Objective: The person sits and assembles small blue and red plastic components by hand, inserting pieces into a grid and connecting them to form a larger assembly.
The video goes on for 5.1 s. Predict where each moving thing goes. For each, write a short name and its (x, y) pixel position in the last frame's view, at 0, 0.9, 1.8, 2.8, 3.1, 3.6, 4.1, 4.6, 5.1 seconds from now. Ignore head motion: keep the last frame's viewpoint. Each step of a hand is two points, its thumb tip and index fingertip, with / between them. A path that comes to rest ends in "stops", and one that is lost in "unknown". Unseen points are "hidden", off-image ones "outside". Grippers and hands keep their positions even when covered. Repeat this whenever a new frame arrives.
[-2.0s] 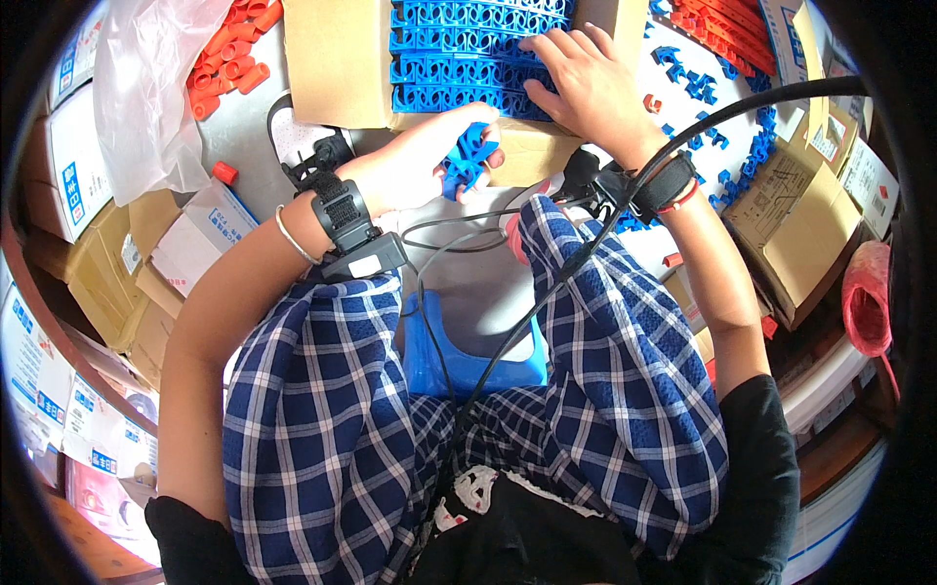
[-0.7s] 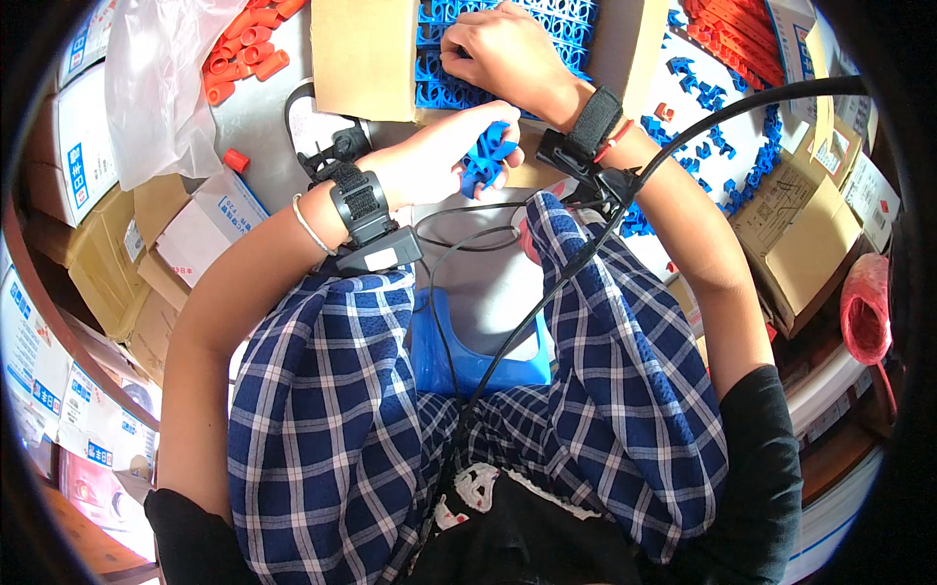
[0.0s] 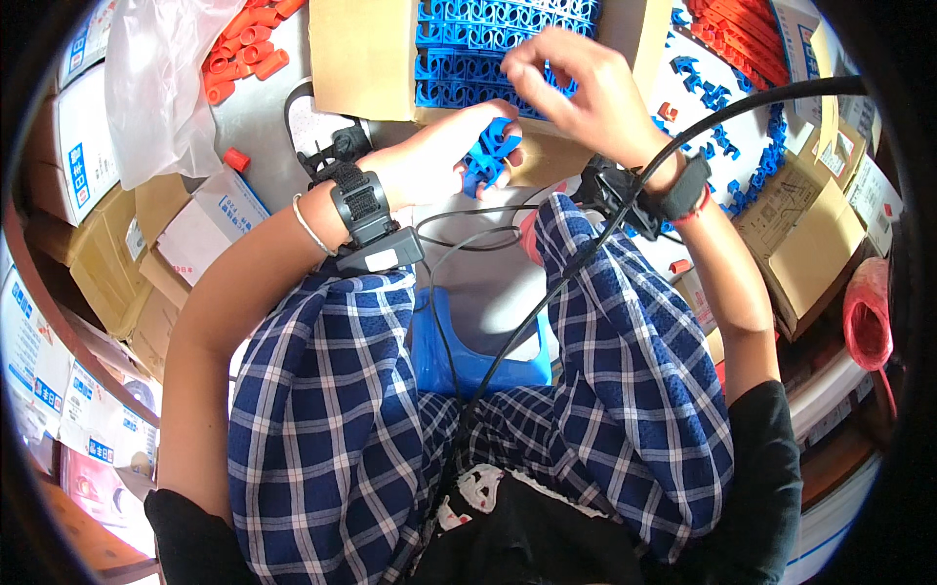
handful of blue plastic clips: (489, 156) (489, 159) (491, 159) (489, 161) (486, 163) (482, 167) (490, 174) stops
blue plastic clip: hidden (532, 126) (487, 42) hidden hidden hidden hidden hidden hidden
blue plastic clip: hidden hidden hidden (499, 142) (499, 139) (525, 116) (542, 117) stops
left hand: (513, 107)/(512, 138) (506, 113)/(520, 141) (514, 115)/(536, 138) (501, 101)/(523, 132) (501, 111)/(520, 137) (507, 97)/(530, 138) (525, 102)/(532, 128) (527, 106)/(528, 129) (522, 106)/(524, 134)
right hand: (511, 78)/(518, 69) (531, 141)/(538, 116) (496, 45)/(494, 36) (519, 148)/(516, 128) (513, 153)/(516, 129) (534, 132)/(544, 116) (545, 128)/(546, 108) (541, 126)/(547, 99) (543, 133)/(549, 98)

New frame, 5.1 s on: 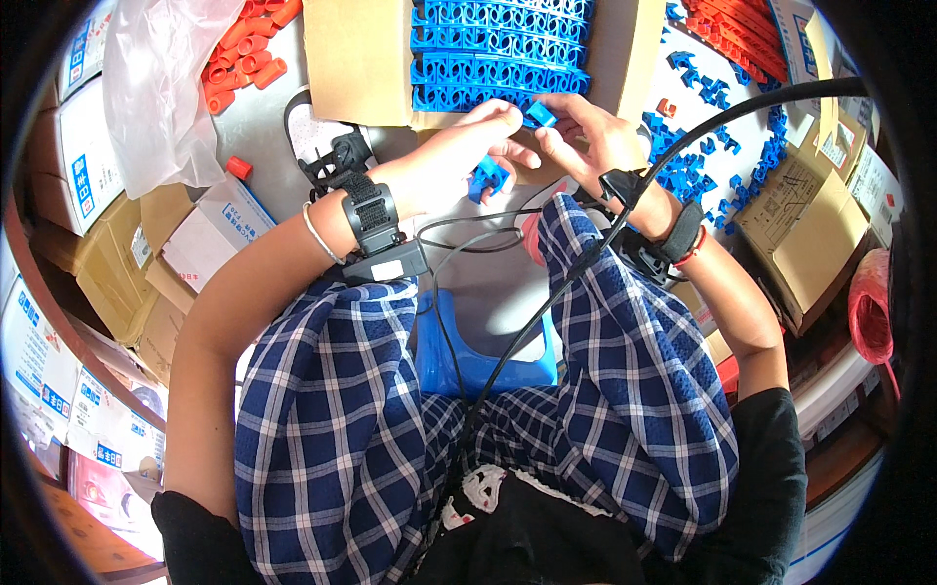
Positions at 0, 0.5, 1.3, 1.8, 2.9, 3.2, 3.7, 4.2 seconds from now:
blue plastic clip: (540, 116) (550, 114) (546, 47) (500, 38) (509, 49) (506, 49) hidden hidden
blue plastic clip: hidden (534, 132) (533, 124) (536, 123) (538, 122) (537, 122) (534, 123) (544, 47)
right hand: (538, 134)/(544, 98) (542, 116)/(539, 102) (548, 57)/(547, 23) (518, 48)/(483, 20) (506, 53)/(511, 45) (509, 51)/(512, 42) (541, 137)/(539, 113) (552, 62)/(548, 46)

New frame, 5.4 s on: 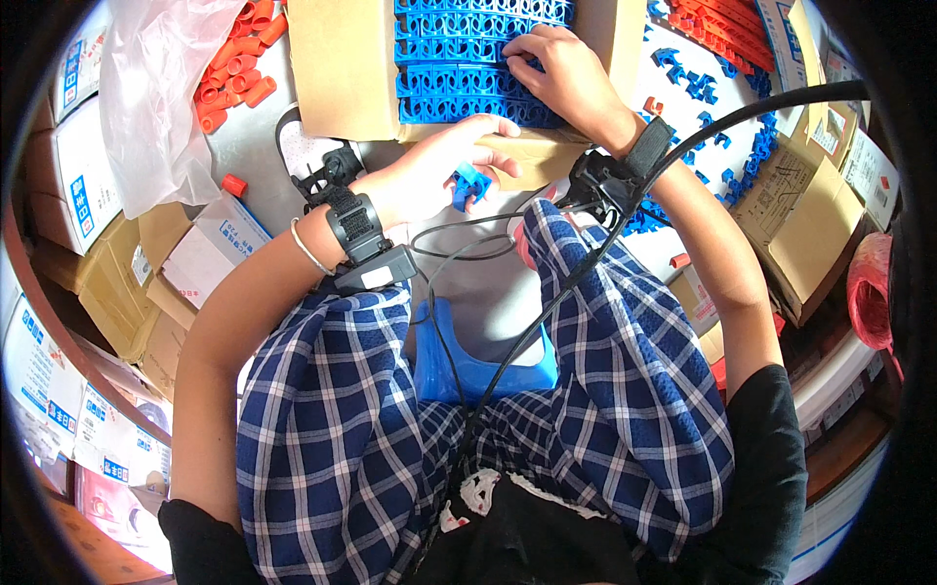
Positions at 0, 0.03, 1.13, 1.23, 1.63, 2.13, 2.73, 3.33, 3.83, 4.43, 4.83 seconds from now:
handful of blue plastic clips: (470, 186) (470, 186) (468, 180) (469, 179) (466, 175) (467, 170) (466, 167) (467, 165) (467, 165) (460, 186) (459, 188)
blue plastic clip: hidden hidden hidden hidden (468, 159) (483, 134) (518, 90) (546, 58) (541, 62) hidden hidden
left hand: (501, 143)/(515, 137) (501, 143)/(515, 137) (485, 106)/(511, 134) (482, 104)/(512, 136) (482, 104)/(502, 145) (486, 108)/(503, 143) (488, 113)/(484, 151) (488, 116)/(482, 152) (487, 116)/(481, 152) (482, 121)/(498, 145) (485, 109)/(500, 144)
right hand: (513, 62)/(512, 54) (512, 62)/(511, 55) (513, 96)/(516, 81) (496, 128)/(502, 110) (480, 164)/(489, 152) (486, 145)/(495, 142) (522, 110)/(531, 98) (546, 61)/(543, 50) (539, 66)/(535, 55) (488, 147)/(493, 121) (489, 154)/(487, 129)

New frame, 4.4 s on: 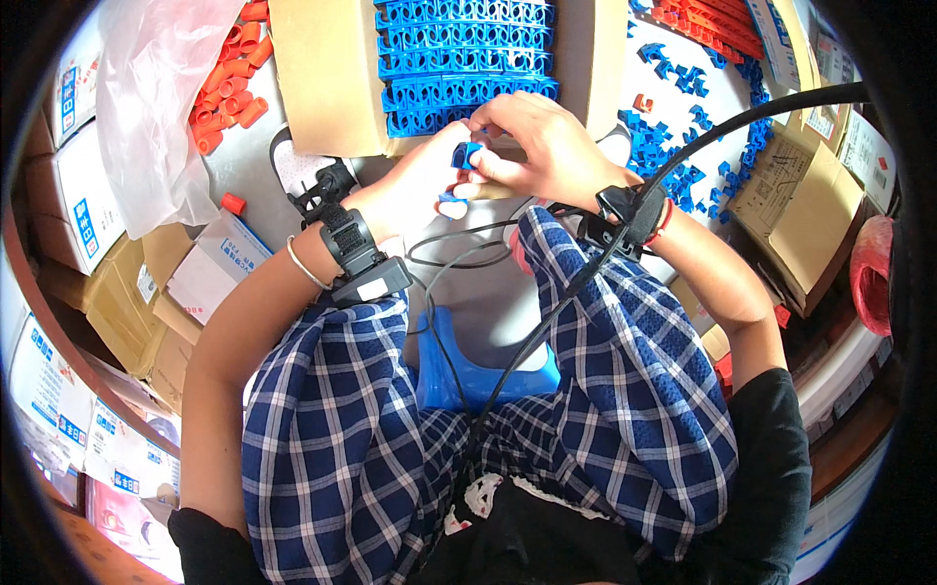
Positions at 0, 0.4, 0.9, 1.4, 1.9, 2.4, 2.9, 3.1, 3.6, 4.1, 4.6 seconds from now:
blue plastic clip: (466, 155) (462, 157) (458, 163) (455, 181) (471, 171) (557, 61) hidden hidden hidden hidden hidden
left hand: (470, 129)/(486, 153) (471, 118)/(488, 151) (462, 106)/(486, 153) (456, 109)/(478, 161) (460, 108)/(480, 153) (469, 116)/(479, 177) stops
right hand: (474, 156)/(478, 130) (476, 163)/(472, 138) (476, 163)/(464, 147) (470, 191)/(466, 164) (484, 185)/(474, 165) (565, 68)/(560, 56) (549, 71)/(549, 67) (547, 72)/(548, 69) (544, 72)/(546, 65) (541, 71)/(550, 68) (509, 105)/(522, 105)

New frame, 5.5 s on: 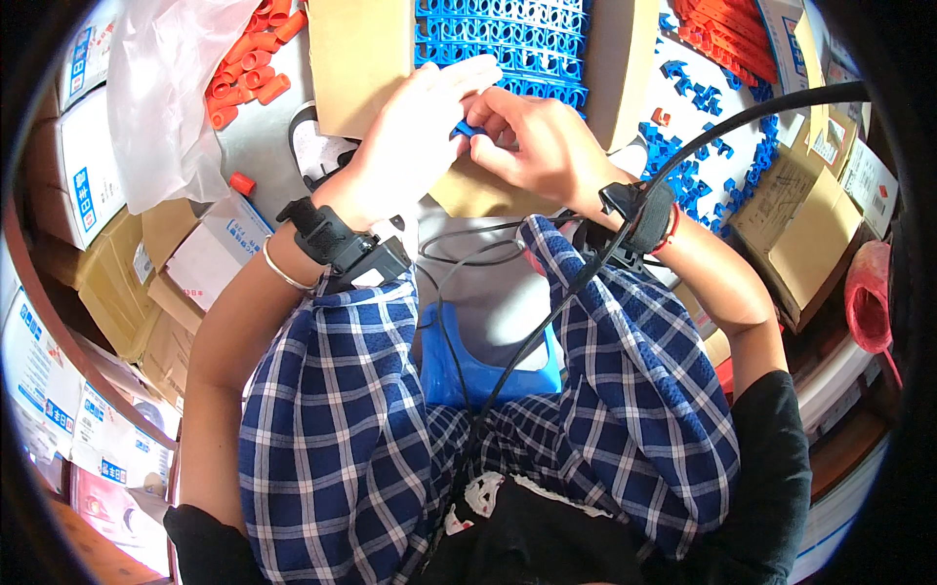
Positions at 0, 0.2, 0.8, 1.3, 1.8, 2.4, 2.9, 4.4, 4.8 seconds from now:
handful of blue plastic clips: (466, 130) (470, 133) (471, 23) hidden hidden hidden hidden hidden hidden
left hand: (461, 92)/(488, 76) (474, 114)/(498, 86) (521, 151)/(519, 175) (509, 151)/(505, 169) (508, 152)/(506, 169) (507, 150)/(506, 168) (506, 149)/(505, 167) (503, 162)/(499, 175) (550, 206)/(537, 209)
right hand: (471, 144)/(482, 123) (472, 142)/(482, 122) (476, 23)/(480, 10) (447, 38)/(453, 31) (454, 43)/(465, 39) (457, 42)/(465, 40) (455, 45)/(459, 42) (650, 152)/(684, 146) (660, 158)/(675, 134)

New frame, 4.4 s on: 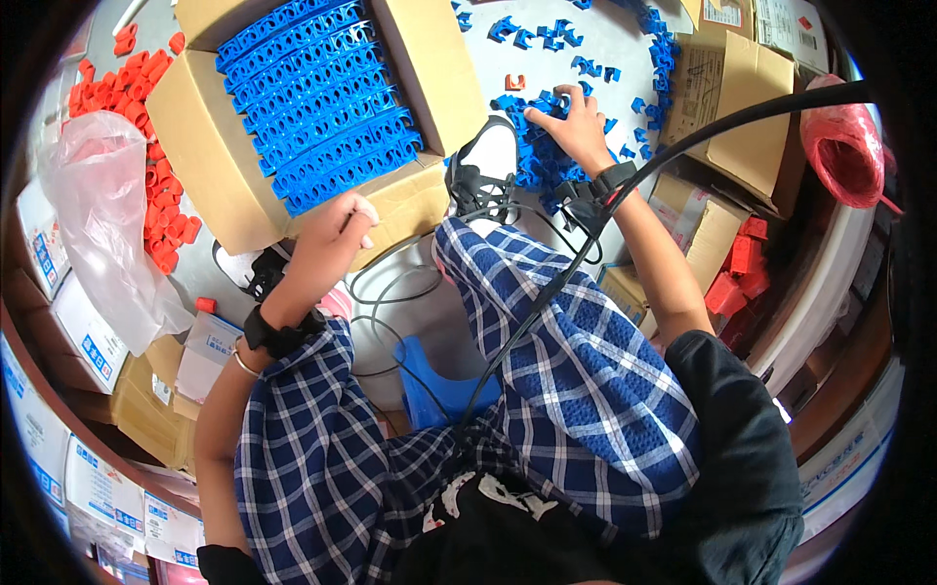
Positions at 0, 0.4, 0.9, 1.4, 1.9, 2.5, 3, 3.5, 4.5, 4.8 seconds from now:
handful of blue plastic clips: (548, 111) (548, 111) (562, 117) (569, 118) (598, 136) (628, 105) (349, 123) (280, 98) (258, 91) (260, 93)
left hand: (366, 212)/(371, 222) (419, 229)/(412, 236) (428, 229)/(430, 238) (446, 244)/(451, 255) (456, 172)/(460, 186) (464, 114)/(487, 121) (376, 99)/(403, 61) (275, 61)/(307, 43) (231, 66)/(264, 51) (229, 63)/(269, 54)
right hand: (527, 117)/(564, 92) (538, 118)/(542, 88) (559, 124)/(557, 104) (571, 129)/(558, 106) (593, 149)/(595, 127) (616, 104)/(620, 94) (386, 148)/(337, 136) (292, 68)/(288, 29) (286, 55)/(288, 32) (283, 60)/(284, 34)

